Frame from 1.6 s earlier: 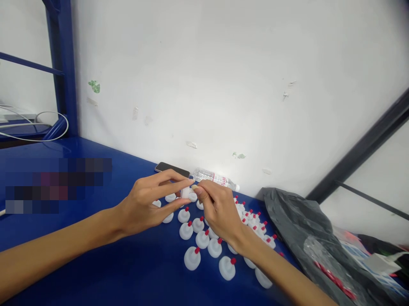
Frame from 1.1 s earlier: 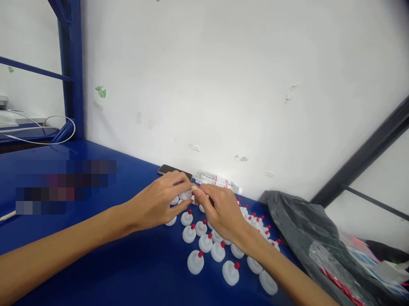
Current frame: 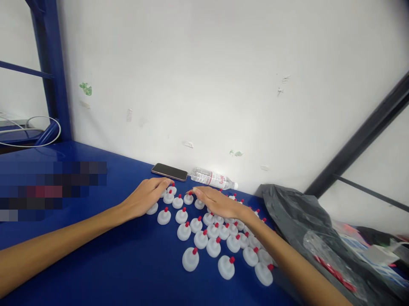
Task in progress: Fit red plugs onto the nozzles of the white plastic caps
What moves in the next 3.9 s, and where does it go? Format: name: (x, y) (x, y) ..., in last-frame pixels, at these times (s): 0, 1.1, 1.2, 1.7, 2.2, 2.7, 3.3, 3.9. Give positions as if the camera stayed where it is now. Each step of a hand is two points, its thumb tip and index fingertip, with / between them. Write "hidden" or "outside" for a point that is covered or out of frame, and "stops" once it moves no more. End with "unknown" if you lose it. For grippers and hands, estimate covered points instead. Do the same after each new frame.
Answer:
left hand: (172, 178)/(175, 189) (170, 191)/(176, 182) (170, 193)/(176, 183) (167, 214)/(173, 191) (169, 203)/(177, 189) (170, 200)/(179, 187) (180, 209)/(184, 184) (177, 206)/(181, 184)
right hand: (194, 190)/(186, 197) (249, 183)/(242, 191) (248, 187)/(242, 196) (241, 209)/(235, 208) (244, 208)/(237, 208) (237, 212)/(237, 214) unknown

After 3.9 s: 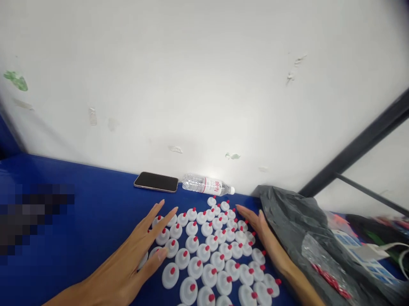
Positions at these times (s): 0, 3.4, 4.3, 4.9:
left hand: (163, 245)/(168, 211) (128, 234)/(119, 258) (137, 235)/(138, 253) (139, 236)/(119, 262)
right hand: (259, 212)/(238, 208) (261, 222)/(252, 221) (269, 220)/(256, 218) (271, 223)/(255, 222)

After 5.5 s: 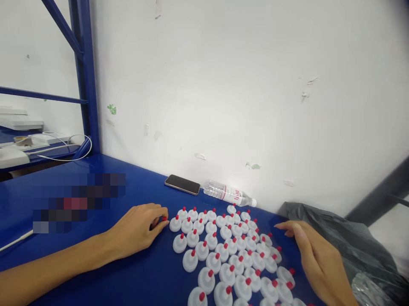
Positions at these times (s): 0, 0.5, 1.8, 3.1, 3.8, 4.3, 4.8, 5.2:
white plastic cap: hidden hidden hidden (238, 225) (193, 259) (171, 285) stops
white plastic cap: hidden hidden (179, 244) (179, 244) (179, 244) (179, 244) (197, 251) (192, 256)
left hand: (168, 220)/(162, 227) (162, 203)/(170, 205) (178, 213)/(178, 218) (176, 199)/(164, 218) (169, 209)/(168, 215) (182, 239)/(181, 233) (188, 242)/(195, 244) (191, 251)/(174, 267)
right hand: (294, 230)/(279, 230) (292, 229)/(277, 230) (260, 224)/(248, 217) (230, 227)/(225, 213) (193, 261)/(191, 257) (176, 273)/(174, 277) (193, 255)/(193, 229) (189, 261)/(187, 241)

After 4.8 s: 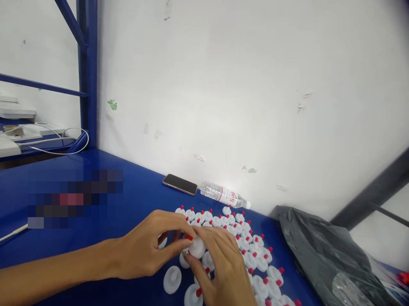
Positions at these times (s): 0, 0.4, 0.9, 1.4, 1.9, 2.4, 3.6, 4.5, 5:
white plastic cap: (197, 247) (193, 252) (219, 230) (193, 250) (194, 249) (178, 238) hidden hidden (173, 241)
white plastic cap: (185, 259) (185, 259) (185, 259) (185, 259) (185, 259) (186, 257) (186, 257) (195, 257) (225, 223)
left hand: (189, 239)/(195, 241) (192, 247)/(175, 263) (168, 192)/(161, 199) (165, 202)/(159, 205) (187, 237)/(182, 245) (180, 228)/(172, 233) (191, 264)/(183, 260) (188, 256)/(181, 257) (168, 186)/(155, 202)
right hand: (192, 252)/(193, 227) (189, 257)/(188, 238) (217, 235)/(218, 221) (195, 255)/(188, 243) (195, 255)/(193, 242) (199, 251)/(189, 253) (199, 254)/(188, 260) (189, 260)/(193, 242) (222, 226)/(223, 215)

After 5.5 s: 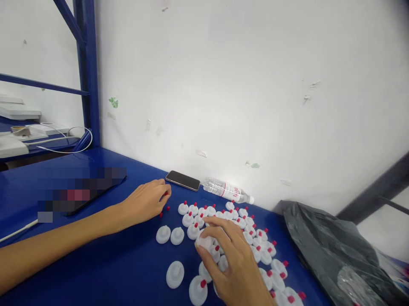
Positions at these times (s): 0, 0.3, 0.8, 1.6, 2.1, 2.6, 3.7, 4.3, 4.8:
white plastic cap: (204, 243) (197, 246) (190, 254) stops
white plastic cap: (201, 243) (201, 243) (202, 243) (191, 234) (197, 249) (241, 212) (201, 239) stops
white plastic cap: hidden hidden hidden hidden hidden (213, 254) (213, 254) (205, 251) (192, 248)
small red plug: (205, 236) (206, 236) (206, 236) (193, 237) (189, 239) hidden hidden hidden hidden
left hand: (166, 194)/(165, 202) (161, 203)/(164, 209) (166, 197)/(167, 206) (192, 244)/(199, 231) (197, 246)/(191, 245) (170, 180)/(157, 196) (164, 199)/(162, 207) (171, 197)/(166, 207) (193, 257)/(199, 238)
right hand: (205, 244)/(201, 239) (196, 252)/(193, 244) (211, 237)/(204, 236) (202, 251)/(196, 229) (195, 252)/(194, 234) (237, 218)/(238, 208) (211, 244)/(214, 245) (209, 240)/(206, 246) (201, 245)/(197, 249)

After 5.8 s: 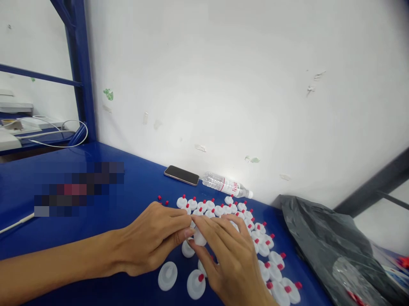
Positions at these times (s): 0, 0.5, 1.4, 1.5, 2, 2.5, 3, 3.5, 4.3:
white plastic cap: (199, 235) (198, 237) (219, 228) (220, 231) hidden hidden hidden hidden hidden
white plastic cap: (205, 263) (205, 263) (205, 263) (205, 263) (205, 263) (209, 250) (194, 246) (197, 242) (211, 251)
small red plug: hidden hidden (210, 258) (210, 258) (210, 258) (215, 240) (190, 246) hidden hidden
left hand: (189, 227)/(179, 241) (191, 234)/(188, 239) (171, 197)/(169, 204) (170, 199)/(174, 199) (168, 201)/(168, 205) (173, 193)/(172, 200) (194, 250)/(193, 239) (190, 237)/(185, 242) (172, 198)/(166, 206)
right hand: (198, 234)/(193, 219) (197, 237)/(194, 213) (214, 226)/(211, 227) (216, 226)/(214, 229) (213, 238)/(210, 235) (212, 245)/(213, 247) (195, 249)/(196, 236) (191, 249)/(193, 229) (203, 253)/(204, 253)

